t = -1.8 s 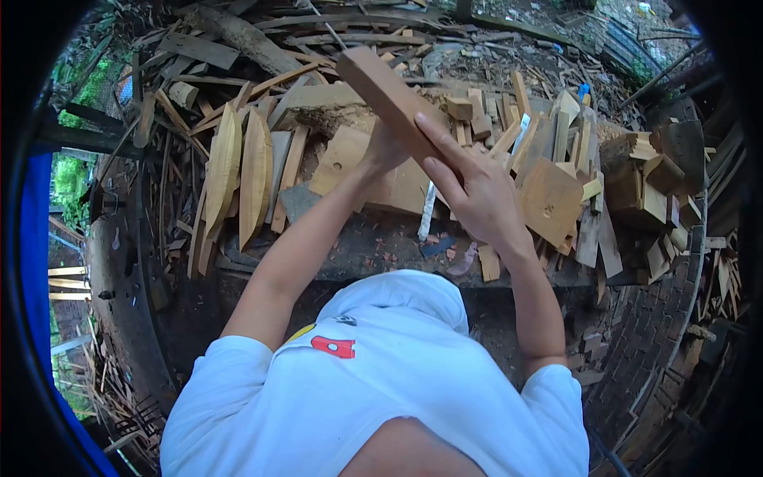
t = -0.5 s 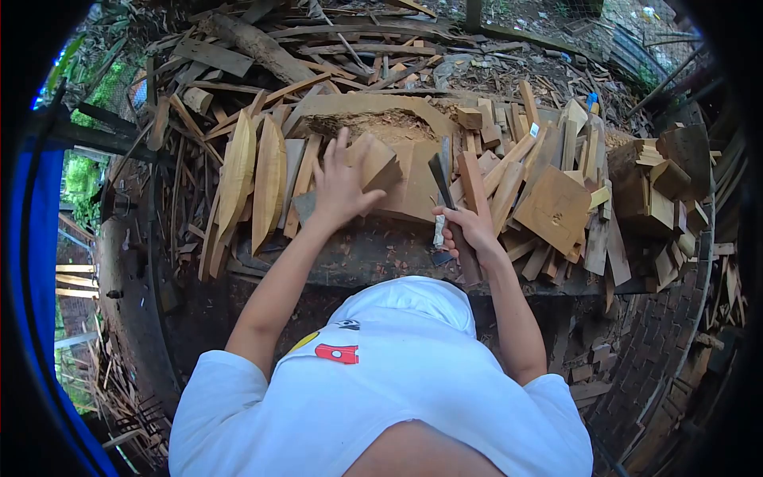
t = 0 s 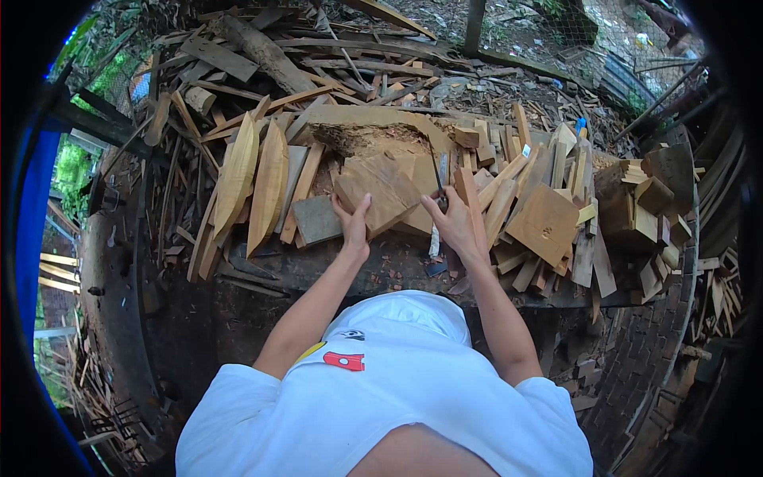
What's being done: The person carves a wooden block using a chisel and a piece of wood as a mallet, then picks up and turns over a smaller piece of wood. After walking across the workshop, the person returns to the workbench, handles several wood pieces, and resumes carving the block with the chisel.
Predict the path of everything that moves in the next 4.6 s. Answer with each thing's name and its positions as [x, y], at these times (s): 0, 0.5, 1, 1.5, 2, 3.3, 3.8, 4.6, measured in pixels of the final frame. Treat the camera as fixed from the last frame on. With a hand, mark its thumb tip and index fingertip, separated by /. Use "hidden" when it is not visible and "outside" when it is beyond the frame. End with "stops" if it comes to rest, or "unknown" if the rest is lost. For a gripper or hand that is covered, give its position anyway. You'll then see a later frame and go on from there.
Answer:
chisel with dark wooden handle: [442, 197] [366, 149] [380, 150] [436, 196] [431, 228] [403, 281] hidden hidden
left hand: [365, 196]/[340, 193] [364, 211]/[338, 211] [360, 210]/[337, 210] [358, 211]/[339, 218] [383, 245]/[372, 240] [325, 404]/[323, 399] [278, 383]/[278, 380] [253, 397]/[255, 396]
right hand: [423, 199]/[436, 200] [366, 165]/[382, 150] [384, 164]/[396, 158] [440, 210]/[449, 198] [437, 234]/[437, 213] [395, 353]/[395, 348] [292, 331]/[298, 333] [209, 335]/[212, 335]

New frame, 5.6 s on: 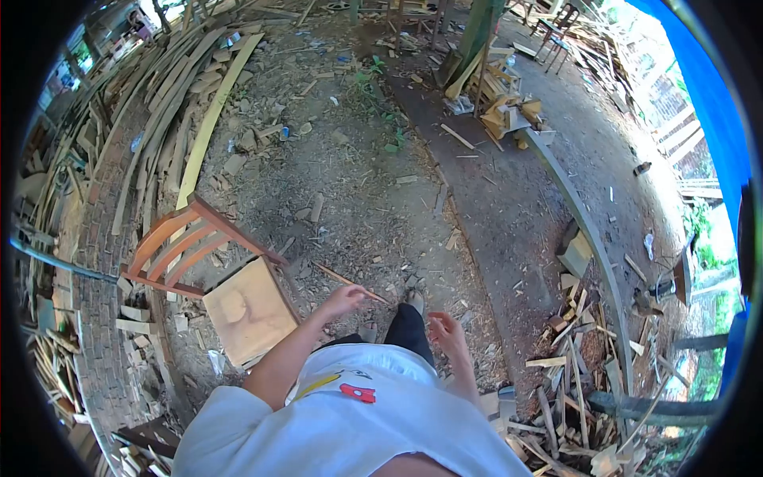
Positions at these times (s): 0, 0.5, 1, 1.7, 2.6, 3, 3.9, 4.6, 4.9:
left hand: [364, 295]/[366, 291] [358, 250]/[361, 250] [302, 244]/[304, 245] [270, 158]/[272, 160] [253, 92]/[255, 95] [268, 28]/[269, 31] [295, 12]/[297, 13] [286, 18]/[287, 19] [284, 17]/[285, 19]
right hand: [433, 318]/[429, 315] [461, 231]/[455, 233] [377, 167]/[374, 170] [319, 109]/[318, 110] [286, 51]/[283, 53] [304, 25]/[303, 27] [311, 9]/[310, 11] [305, 12]/[304, 14] [305, 12]/[303, 14]

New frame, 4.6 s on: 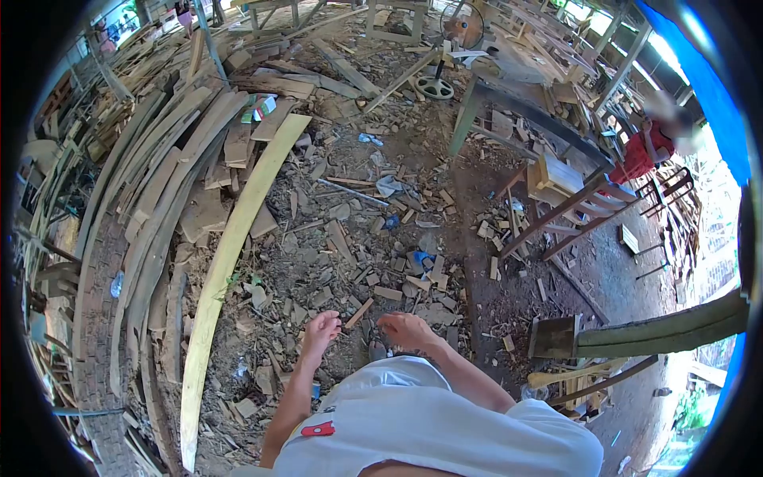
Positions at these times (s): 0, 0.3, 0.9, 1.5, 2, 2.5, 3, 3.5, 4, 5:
small flat grey-brown board: hidden hidden hidden [319, 298] [319, 298] [319, 298] [319, 298] [319, 298] [319, 298] [304, 306]
left hand: [334, 320]/[337, 315] [330, 318]/[332, 313] [325, 321]/[321, 309] [316, 305]/[304, 295] [307, 307]/[296, 299] [305, 316]/[295, 308] [300, 322]/[292, 314] [300, 342]/[294, 336] [296, 402]/[294, 397] [305, 419]/[308, 420]
right hand: [387, 329]/[383, 325] [386, 327]/[381, 321] [386, 321]/[380, 314] [622, 242]/[603, 224] unknown

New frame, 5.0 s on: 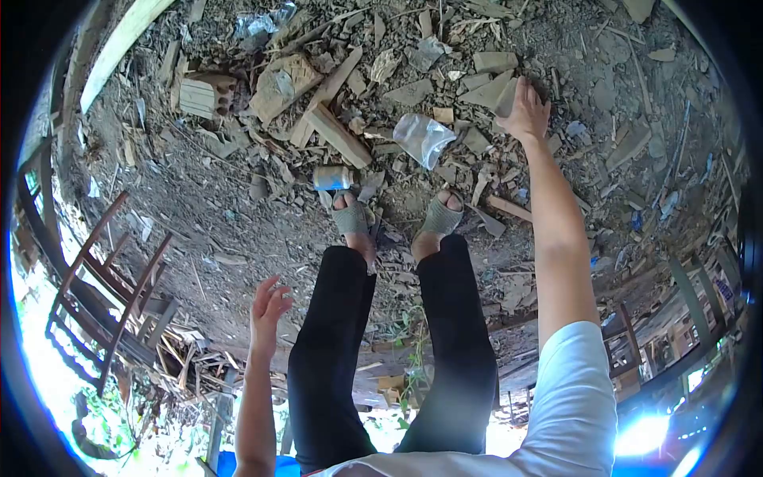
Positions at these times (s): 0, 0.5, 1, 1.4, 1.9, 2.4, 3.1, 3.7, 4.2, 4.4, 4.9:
small flat grey-brown board: [508, 98] outside outside outside outside [196, 446] [157, 423] [151, 419] [144, 412] [134, 403] [100, 381]
left hand: [276, 292]/[276, 278] [280, 467]/[305, 432] unknown
right hand: [494, 123]/[522, 81] outside/[327, 474] unknown

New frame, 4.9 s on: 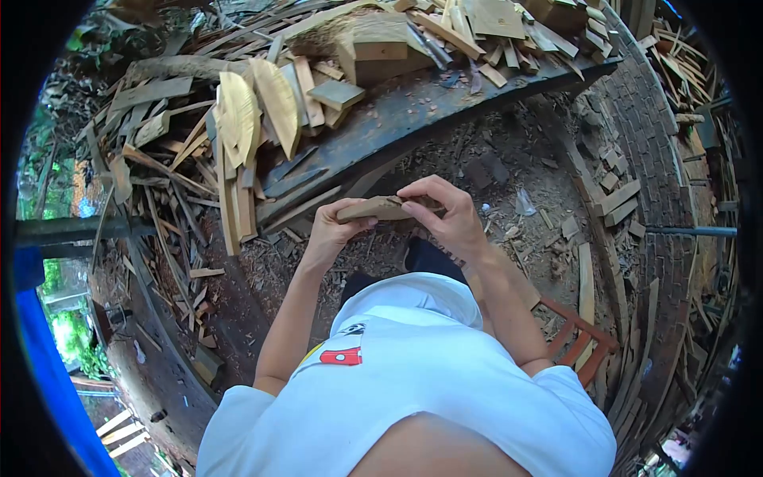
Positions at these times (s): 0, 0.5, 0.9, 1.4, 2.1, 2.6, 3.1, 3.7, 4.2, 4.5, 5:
chisel with dark wooden handle: [429, 48] [429, 48] [429, 48] [430, 45] [444, 7] outside outside [415, 8] [452, 6] [447, 3] outside
thick square wooden block: [378, 42] [378, 42] [378, 42] [378, 42] [378, 42] [378, 42] [378, 42] [378, 42] [394, 45] [367, 81] [350, 141]
small flat grey-brown board: [384, 210] [434, 142] [394, 39] [375, 36] [378, 37] [382, 33] [387, 32] [386, 25] [421, 19] [414, 16] [382, 31]
left hand: [373, 223]/[374, 205] [423, 138]/[424, 129] [383, 21]/[376, 20] [390, 45]/[362, 17] [411, 32]/[365, 19] [413, 33]/[369, 16] [413, 36]/[373, 14] [352, 35]/[334, 47] [386, 46]/[385, 56] [360, 88]/[363, 103] [351, 150]/[365, 159]
right hand: [409, 208]/[406, 192] [468, 116]/[463, 114] [495, 93]/[493, 90] [444, 64]/[451, 59] [436, 3]/[440, 1] outside outside [403, 5]/[409, 8] [430, 0]/[435, 2] outside/[429, 0] outside

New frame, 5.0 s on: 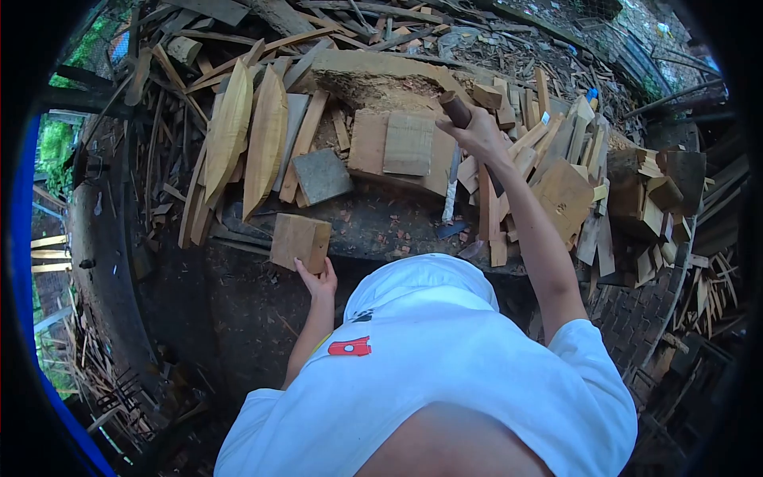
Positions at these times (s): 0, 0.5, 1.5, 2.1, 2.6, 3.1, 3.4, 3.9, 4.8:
chisel with dark wooden handle: [475, 141] [504, 146] [443, 166] [511, 149] [529, 172] [516, 185] [499, 175] [418, 135] [428, 121]
thick square wooden block: [300, 242] [319, 224] stops
left hand: [293, 257]/[310, 257] [391, 177]/[394, 172] [424, 147]/[425, 123] [420, 145]/[419, 123] [417, 119]/[416, 109] [472, 194]/[467, 203] [456, 199]/[455, 192] [421, 149]/[421, 128] [427, 145]/[429, 125]
right hand: [439, 125]/[455, 123] [492, 149]/[493, 136] [435, 180]/[437, 164] [506, 154]/[512, 145] [563, 190]/[563, 177] [556, 181]/[551, 163] [539, 144]/[535, 148] [417, 130]/[428, 119] [431, 104]/[446, 101]

